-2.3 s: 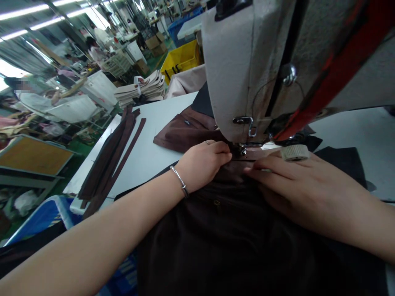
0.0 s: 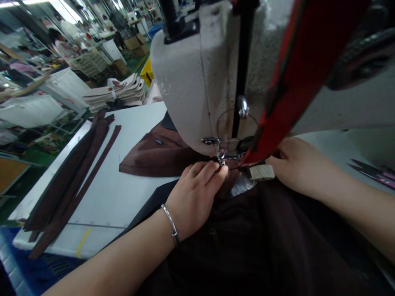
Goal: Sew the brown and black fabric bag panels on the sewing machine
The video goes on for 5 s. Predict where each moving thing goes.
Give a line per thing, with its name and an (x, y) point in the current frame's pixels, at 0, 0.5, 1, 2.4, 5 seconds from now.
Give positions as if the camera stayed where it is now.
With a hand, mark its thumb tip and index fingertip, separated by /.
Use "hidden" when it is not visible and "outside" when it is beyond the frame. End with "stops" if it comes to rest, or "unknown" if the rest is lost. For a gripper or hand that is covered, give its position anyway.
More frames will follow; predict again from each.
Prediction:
left hand: (214, 186)/(228, 174) (228, 190)/(230, 175) (217, 180)/(223, 174) (236, 192)/(226, 173) (213, 182)/(230, 169)
right hand: (246, 154)/(255, 164) (246, 155)/(262, 171) (247, 179)/(243, 180) (246, 177)/(242, 181) unknown

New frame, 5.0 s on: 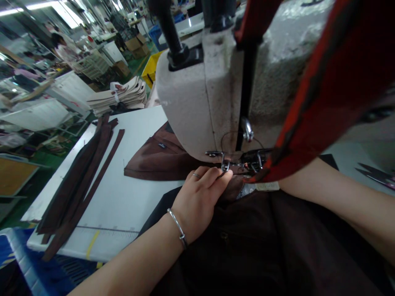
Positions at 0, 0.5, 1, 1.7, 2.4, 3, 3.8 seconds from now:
brown and black fabric bag panel: (241, 220) (240, 220) (241, 221) (233, 222) (232, 220) (232, 221) (235, 234)
left hand: (217, 187)/(233, 174) (217, 187)/(233, 176) (215, 188)/(231, 177) (218, 188)/(231, 179) (219, 180)/(228, 176) (218, 177)/(228, 174) outside/(195, 285)

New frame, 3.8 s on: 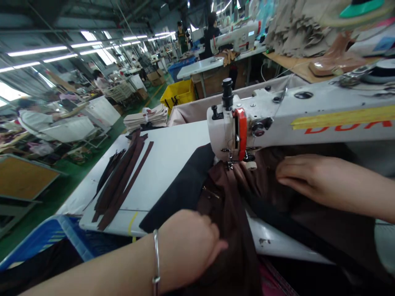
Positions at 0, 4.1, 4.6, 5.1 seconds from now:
brown and black fabric bag panel: (238, 206) (241, 186) (241, 193) (255, 210)
left hand: (223, 239)/(211, 238) (262, 229)/(262, 205) outside (227, 219)/(244, 207)

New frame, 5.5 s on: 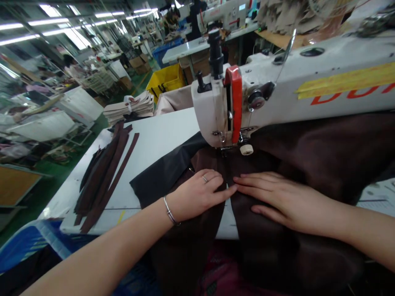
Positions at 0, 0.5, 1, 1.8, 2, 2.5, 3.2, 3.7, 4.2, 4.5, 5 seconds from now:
brown and black fabric bag panel: (244, 185) (241, 175) (242, 173) (237, 189) (237, 189) (237, 181) (242, 187) (243, 183) (230, 186) (234, 187) (242, 187)
left hand: (218, 193)/(234, 187) (219, 174)/(220, 177) (219, 174)/(223, 178) (227, 191)/(234, 179) (226, 187)/(234, 175) (225, 173)/(231, 164) (206, 243)/(223, 217) (192, 187)/(183, 170) (161, 233)/(144, 186) (228, 252)/(241, 222) (236, 237)/(240, 226)
right hand: (255, 205)/(237, 190) (249, 203)/(234, 192) (250, 204)/(234, 193) (242, 182)/(232, 166) (241, 179)/(231, 164) (238, 169)/(230, 155) (294, 254)/(252, 230) (257, 245)/(232, 216) (252, 257)/(232, 217) (276, 245)/(246, 223) (277, 262)/(255, 242)

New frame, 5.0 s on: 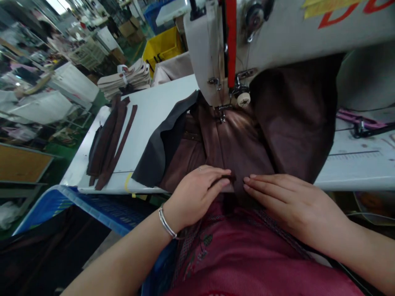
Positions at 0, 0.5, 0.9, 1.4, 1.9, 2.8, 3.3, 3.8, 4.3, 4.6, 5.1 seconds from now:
brown and black fabric bag panel: (238, 144) (228, 150) (235, 146) (226, 125) (215, 119) (222, 127) (220, 124) (210, 113) (199, 97) (193, 90) (187, 83)
left hand: (230, 183)/(234, 178) (234, 176)/(229, 182) (230, 205)/(238, 187) (233, 167)/(237, 158) (229, 152)/(232, 138) (225, 190)/(233, 186) (228, 189)/(234, 185) (226, 175)/(232, 172) (222, 156)/(229, 155) (220, 146)/(227, 144) (219, 133)/(223, 131)
right hand: (263, 202)/(246, 189) (260, 203)/(245, 189) (260, 211)/(248, 205) (254, 206)/(236, 195) unknown

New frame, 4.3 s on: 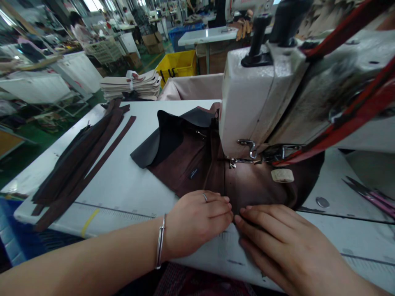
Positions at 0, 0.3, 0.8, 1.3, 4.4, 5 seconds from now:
brown and black fabric bag panel: (225, 169) (218, 156) (208, 137) (207, 130) (122, 219) (122, 219)
left hand: (229, 224)/(237, 219) (227, 206)/(235, 202) (227, 182)/(231, 179) (224, 166)/(229, 166) unknown
right hand: (250, 240)/(236, 223) (246, 222)/(234, 209) (244, 199)/(235, 183) (243, 187)/(238, 172) unknown

